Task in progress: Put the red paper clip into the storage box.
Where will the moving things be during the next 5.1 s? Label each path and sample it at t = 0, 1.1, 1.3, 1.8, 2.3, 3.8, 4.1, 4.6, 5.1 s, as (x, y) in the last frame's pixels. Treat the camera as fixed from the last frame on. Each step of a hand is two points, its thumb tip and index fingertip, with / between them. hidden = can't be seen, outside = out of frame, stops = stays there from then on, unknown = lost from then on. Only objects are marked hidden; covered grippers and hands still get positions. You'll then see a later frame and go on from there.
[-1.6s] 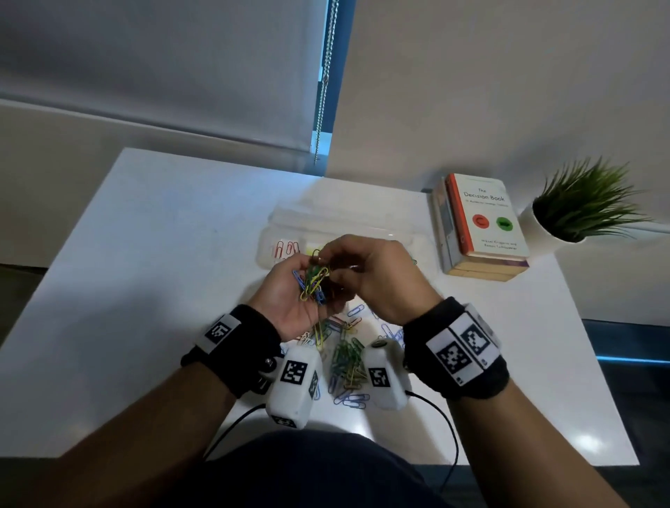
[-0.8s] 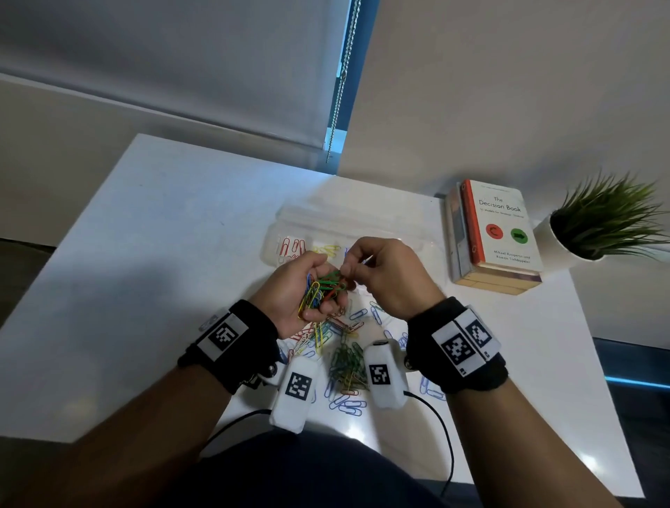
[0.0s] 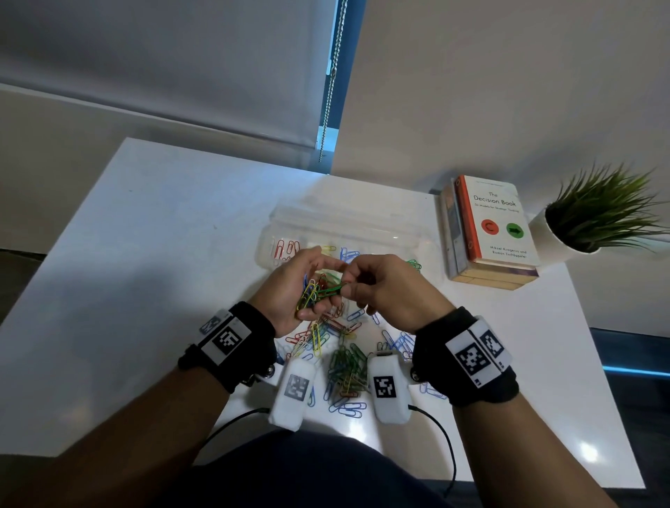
small bunch of colored paper clips: (316, 290) (315, 287) (324, 295) (325, 300) (321, 288) (256, 260) (270, 255) (266, 258) (278, 258)
green paper clip: (332, 288) (340, 261) (355, 276) (360, 276) (423, 255) hidden hidden hidden hidden
yellow paper clip: hidden hidden hidden hidden hidden (256, 270) (272, 269) (338, 234) hidden
left hand: (318, 248)/(346, 269) (330, 259)/(341, 268) (344, 268)/(350, 278) (348, 277)/(353, 285) (338, 265)/(347, 274) (242, 230)/(279, 229) (254, 228)/(291, 232) (241, 222)/(279, 229) (263, 225)/(299, 222)
right hand: (340, 289)/(346, 291) (373, 275)/(366, 277) (366, 279)/(362, 282) (366, 275)/(367, 262) (436, 250)/(429, 253) (262, 266)/(275, 266) (283, 275)/(282, 283) (353, 246)/(348, 248) (289, 259)/(291, 247)

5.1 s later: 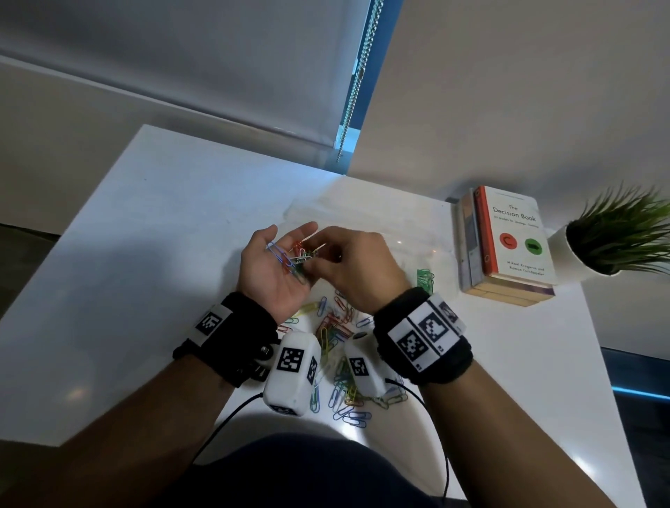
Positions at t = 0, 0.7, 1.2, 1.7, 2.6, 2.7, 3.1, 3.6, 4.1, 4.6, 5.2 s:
small bunch of colored paper clips: (293, 260) (292, 265) (296, 260) (313, 264) (319, 272) (318, 272) (298, 261) (319, 259) (321, 260) (319, 262) (326, 279)
white paper clip: (313, 249) (351, 250) (372, 246) hidden hidden hidden hidden hidden hidden hidden hidden
white paper clip: hidden hidden hidden (327, 246) (342, 254) (367, 249) (398, 249) hidden hidden hidden hidden
white paper clip: hidden hidden hidden (319, 262) (324, 277) (319, 275) (298, 262) (320, 265) (328, 253) (337, 241) (349, 250)
left hand: (280, 224)/(318, 225) (301, 238)/(310, 239) (297, 232)/(320, 233) (308, 237)/(338, 232) (325, 245)/(345, 239) (324, 248)/(340, 239) (305, 243)/(313, 225) (314, 236)/(342, 223) (326, 241)/(353, 222) (323, 243)/(356, 223) (338, 241)/(349, 249)
right hand: (305, 262)/(308, 250) (358, 248)/(353, 245) (373, 253)/(375, 251) (320, 277)/(323, 260) (355, 251)/(355, 264) (370, 250)/(369, 262) (398, 256)/(400, 265) (411, 259)/(410, 263) (329, 271)/(331, 268) (334, 265)/(329, 263) (343, 262)/(352, 270)

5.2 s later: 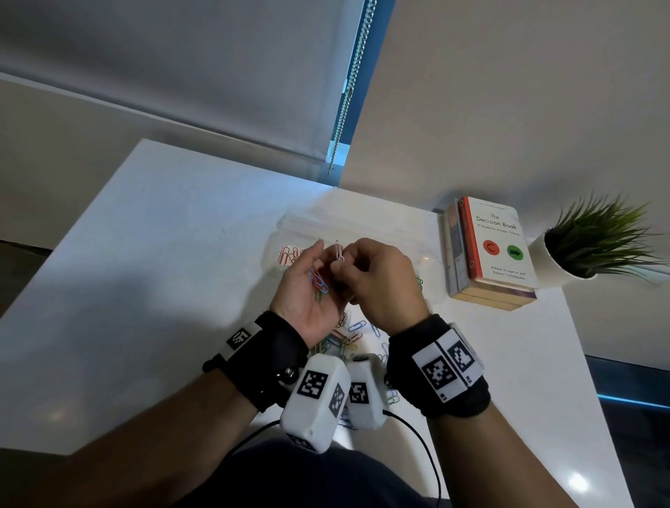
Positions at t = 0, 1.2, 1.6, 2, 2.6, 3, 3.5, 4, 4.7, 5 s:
small bunch of colored paper clips: (318, 281) (295, 270) (303, 271) (313, 273) (311, 277) (316, 285) (318, 283) (318, 282) (327, 282) (333, 285)
white paper clip: (339, 253) (385, 269) (395, 256) hidden hidden hidden hidden hidden hidden hidden
green paper clip: hidden (305, 266) (313, 268) (326, 271) (331, 275) (334, 277) (332, 281) hidden hidden hidden
red paper clip: hidden (294, 262) (302, 263) (318, 263) (316, 272) hidden hidden hidden hidden hidden
left hand: (329, 244)/(340, 252) (293, 247)/(309, 238) (301, 249)/(321, 242) (311, 247)/(343, 241) (315, 252)/(346, 247) (331, 262)/(342, 248) (328, 257)/(336, 251) (325, 252)/(334, 253) (334, 253)/(343, 254) (343, 254)/(352, 255)
right hand: (334, 264)/(343, 273) (385, 258)/(386, 272) (396, 261)/(397, 271) (388, 267)/(398, 274) (337, 290)/(322, 266) (335, 293)/(328, 264) (338, 291)/(326, 266) (336, 287)/(320, 265) (346, 284)/(336, 276) (357, 287)/(349, 274)

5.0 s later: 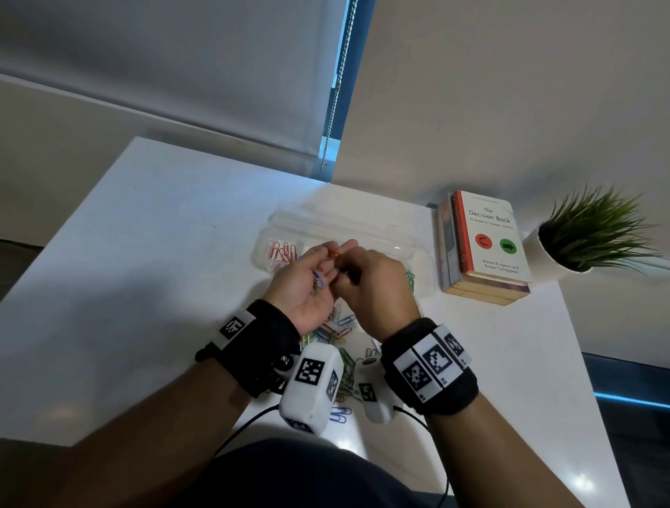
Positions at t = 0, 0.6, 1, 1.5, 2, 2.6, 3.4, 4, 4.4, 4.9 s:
small bunch of colored paper clips: (318, 278) (314, 270) (307, 270) (299, 269) (294, 271) (283, 273) (222, 256) (254, 257) (275, 268) (227, 253)
red paper clip: hidden (324, 257) (317, 256) (305, 262) hidden hidden (283, 231) hidden hidden hidden
blue paper clip: hidden (311, 273) (305, 274) (297, 268) (294, 270) (284, 270) (222, 252) (253, 253) (275, 266) (225, 250)
green paper clip: hidden (307, 284) (301, 284) (296, 285) (289, 285) (277, 284) (222, 267) (253, 268) (272, 278) (231, 265)
left hand: (329, 247)/(337, 247) (320, 243)/(335, 249) (316, 243)/(331, 246) (302, 239)/(339, 239) (298, 247)/(327, 241) (289, 247)/(313, 246) (222, 231)/(250, 220) (252, 229)/(280, 214) (283, 234)/(308, 231) (209, 212)/(251, 215)
right hand: (343, 279)/(334, 267) (416, 262)/(411, 261) (427, 269)/(409, 266) (313, 261)/(311, 250) (309, 270)/(292, 257) (292, 261)/(281, 254) (289, 234)/(286, 236) (273, 245)/(275, 246) (297, 258)/(295, 263) (293, 240)/(292, 243)

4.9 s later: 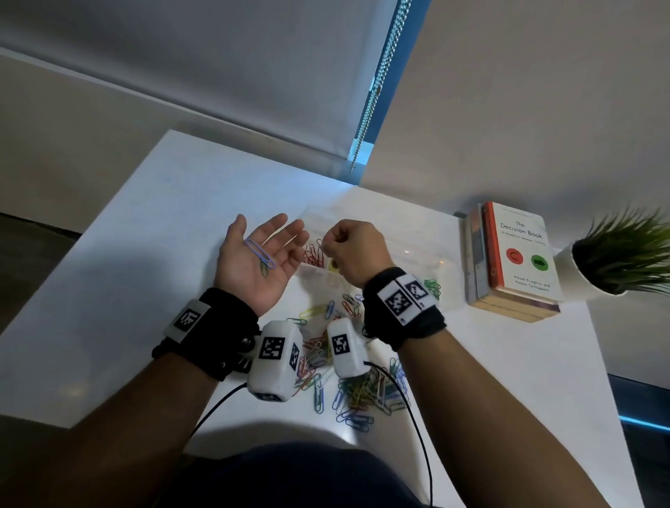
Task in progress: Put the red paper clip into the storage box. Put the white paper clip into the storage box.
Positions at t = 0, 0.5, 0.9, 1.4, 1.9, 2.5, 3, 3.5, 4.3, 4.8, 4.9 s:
small bunch of colored paper clips: (261, 255) (314, 279) hidden hidden hidden hidden hidden hidden hidden hidden hidden
blue paper clip: (260, 251) (314, 280) (346, 278) (384, 252) hidden hidden hidden hidden hidden hidden hidden
green paper clip: (264, 267) hidden hidden hidden (337, 286) (395, 285) (437, 285) hidden hidden hidden hidden
large bunch of colored paper clips: (361, 380) (361, 380) (361, 380) (361, 380) (361, 380) (361, 380) (361, 380) (361, 380) (373, 334) (371, 328) (363, 328)
left hand: (246, 213)/(287, 218) (296, 223)/(329, 259) (330, 213)/(383, 250) (319, 219)/(355, 250) (324, 220)/(369, 246) (359, 226)/(391, 250) (347, 263)/(356, 269) (319, 334)/(313, 309) (334, 310)/(341, 301) (377, 301)/(403, 304) (368, 299)/(393, 303)
right hand: (325, 245)/(325, 249) (316, 266)/(311, 254) (352, 273)/(351, 259) (395, 251)/(399, 255) (347, 283)/(343, 273) (360, 296)/(371, 291) (442, 272)/(441, 268) (370, 428)/(378, 350) (381, 344)/(367, 331) (380, 345)/(355, 318) (375, 346)/(350, 310)

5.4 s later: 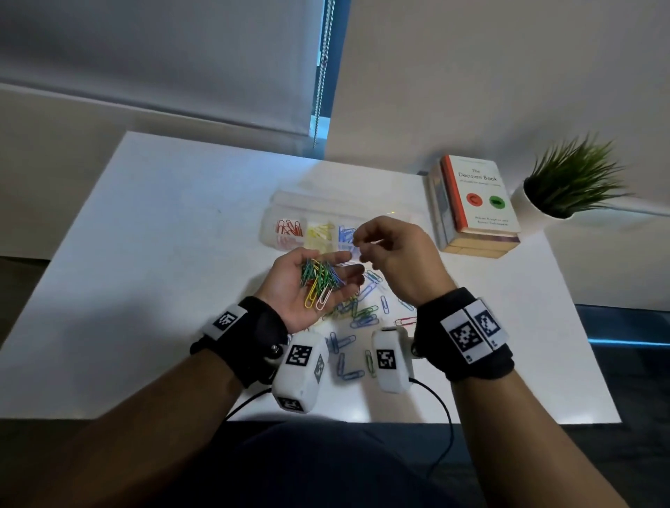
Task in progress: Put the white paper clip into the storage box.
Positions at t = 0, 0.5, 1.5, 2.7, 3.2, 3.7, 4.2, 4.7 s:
large bunch of colored paper clips: (320, 280) (313, 275) (327, 259) (346, 249) (345, 248) (347, 249) (340, 246) (339, 249)
green paper clip: hidden (321, 269) (410, 225) hidden hidden hidden hidden hidden
green paper clip: hidden hidden hidden (360, 235) (362, 236) (370, 232) (413, 225) hidden
left hand: (324, 252)/(354, 258) (324, 247)/(335, 254) (325, 228)/(356, 238) (339, 221)/(376, 221) (336, 220)/(371, 222) (338, 220)/(372, 221) (331, 216)/(365, 218) (329, 219)/(361, 216)
right hand: (363, 248)/(355, 242) (326, 267)/(326, 260) (418, 214)/(419, 212) (370, 245)/(355, 235) (370, 237)/(362, 235) (377, 238)/(377, 243) (419, 230)/(416, 234) (368, 226)/(371, 226)

